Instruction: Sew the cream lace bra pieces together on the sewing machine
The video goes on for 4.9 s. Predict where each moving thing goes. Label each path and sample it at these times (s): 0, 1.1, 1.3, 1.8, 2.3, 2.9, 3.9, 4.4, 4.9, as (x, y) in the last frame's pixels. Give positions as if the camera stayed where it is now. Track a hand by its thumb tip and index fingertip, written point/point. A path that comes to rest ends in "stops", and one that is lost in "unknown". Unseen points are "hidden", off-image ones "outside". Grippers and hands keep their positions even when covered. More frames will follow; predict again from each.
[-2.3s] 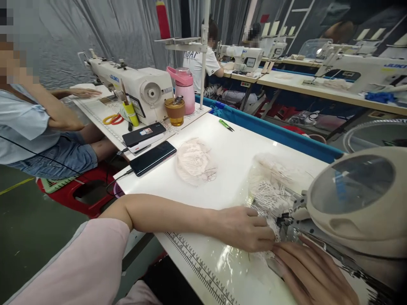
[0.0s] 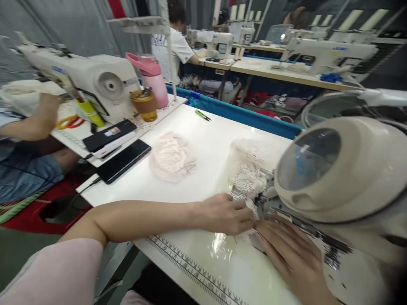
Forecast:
cream lace bra piece: (247, 195) (257, 185) (249, 189) (247, 201) (249, 224) (249, 220) (247, 214) stops
left hand: (253, 222)/(245, 218) (269, 225)/(267, 223) (264, 220)/(264, 222) (253, 219)/(250, 220) (250, 215)/(259, 215) (246, 214)/(260, 215) (246, 216)/(256, 214) (240, 209)/(254, 210) (242, 214)/(251, 207)

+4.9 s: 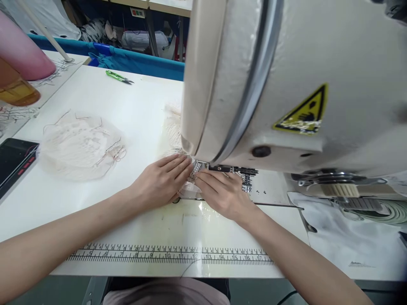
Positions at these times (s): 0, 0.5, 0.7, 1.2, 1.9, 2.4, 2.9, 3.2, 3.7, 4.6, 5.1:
cream lace bra piece: (188, 176) (189, 174) (189, 173) (189, 169) (186, 167) (184, 169) (184, 163) (183, 166) (185, 169) (187, 172) (186, 174)
left hand: (181, 180)/(191, 169) (185, 181)/(191, 170) (185, 181)/(193, 170) (186, 179)/(194, 168) (183, 176)/(190, 176) (185, 188)/(178, 192) (189, 192)/(191, 185) (185, 190)/(196, 171) (184, 187)/(198, 170) (185, 189)/(197, 170) (185, 187)/(200, 171)
right hand: (206, 181)/(199, 181) (207, 182)/(200, 180) (208, 182)/(197, 178) (210, 179)/(200, 174) (208, 179)/(199, 179) (199, 192)/(194, 197) (198, 194)/(194, 199) (196, 193)/(194, 198) (198, 194)/(194, 197) (207, 186)/(199, 189) (208, 180)/(207, 180)

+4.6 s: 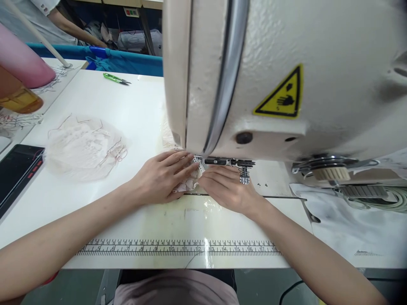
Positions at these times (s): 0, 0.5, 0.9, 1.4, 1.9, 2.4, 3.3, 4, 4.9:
cream lace bra piece: (187, 168) (186, 170) (177, 158) (177, 155) (174, 154) (173, 151) (174, 148) (173, 144) (171, 146)
left hand: (186, 185)/(196, 166) (185, 183)/(200, 166) (187, 181)/(191, 178) (184, 178)/(191, 172) (186, 179)/(196, 167) (187, 179)/(198, 165) (187, 176)/(197, 162) (187, 176)/(195, 161) (98, 152)/(101, 156)
right hand: (206, 181)/(200, 184) (207, 175)/(206, 175) (206, 180)/(196, 180) (203, 181)/(196, 178) (204, 179)/(199, 170) (206, 174)/(201, 164) (203, 179)/(198, 166) (200, 179)/(200, 163) (212, 174)/(206, 170)

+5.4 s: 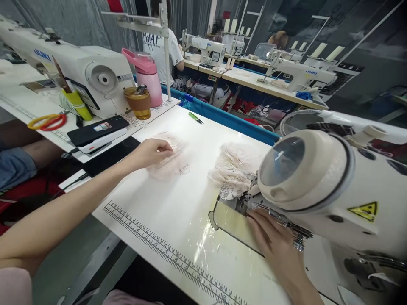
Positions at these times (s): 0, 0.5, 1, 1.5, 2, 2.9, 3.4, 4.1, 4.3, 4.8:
cream lace bra piece: (167, 155) (154, 121) (215, 238) (224, 245) (222, 231) (222, 226) (225, 220) (231, 217) (230, 216) (228, 209)
left hand: (174, 153)/(170, 156) (149, 100)/(144, 105) (243, 196)/(232, 198) (239, 235)/(248, 225) (236, 223)/(244, 212) (238, 222)/(244, 212) (214, 263)/(219, 260) (247, 238)/(231, 235) (245, 247)/(233, 236) (235, 228)/(232, 231)
right hand: (253, 224)/(246, 211) (254, 222)/(245, 211) (257, 221)/(253, 215) (265, 226)/(251, 220) (255, 218)/(244, 209) (253, 219)/(246, 207) (255, 236)/(245, 242) (249, 243)/(244, 237) (248, 241)/(246, 239) (246, 237)/(240, 234)

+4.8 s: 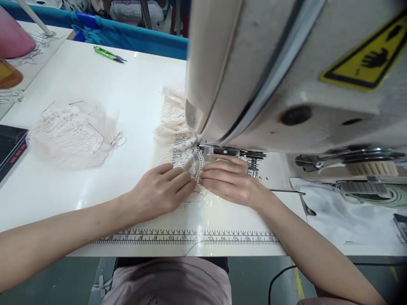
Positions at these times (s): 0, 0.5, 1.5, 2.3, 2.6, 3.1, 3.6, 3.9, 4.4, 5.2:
cream lace bra piece: (186, 163) (190, 163) (184, 156) (187, 156) (186, 155) (184, 152) (184, 152) (182, 152) (179, 141) (183, 148)
left hand: (192, 181)/(190, 185) (192, 184)/(199, 176) (184, 172)/(187, 174) (187, 170)/(195, 160) (189, 172)/(201, 160) (193, 170)/(201, 157) (187, 172)/(198, 161) (181, 170)/(195, 160) (189, 168)/(198, 158) (183, 170)/(198, 160)
right hand: (209, 181)/(202, 182) (209, 179)/(204, 180) (200, 179)/(193, 177) unknown

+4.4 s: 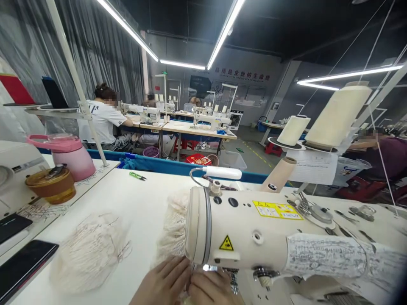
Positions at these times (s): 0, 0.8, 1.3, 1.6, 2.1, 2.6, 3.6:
cream lace bra piece: (177, 251) (179, 258) (179, 256) (178, 256) (179, 259) (180, 261) (177, 254)
right hand: (194, 293)/(193, 291) (190, 288)/(186, 291) (192, 290)/(188, 295) (196, 287)/(189, 293) (203, 287)/(191, 287) (204, 282)/(198, 277) (201, 283)/(192, 280)

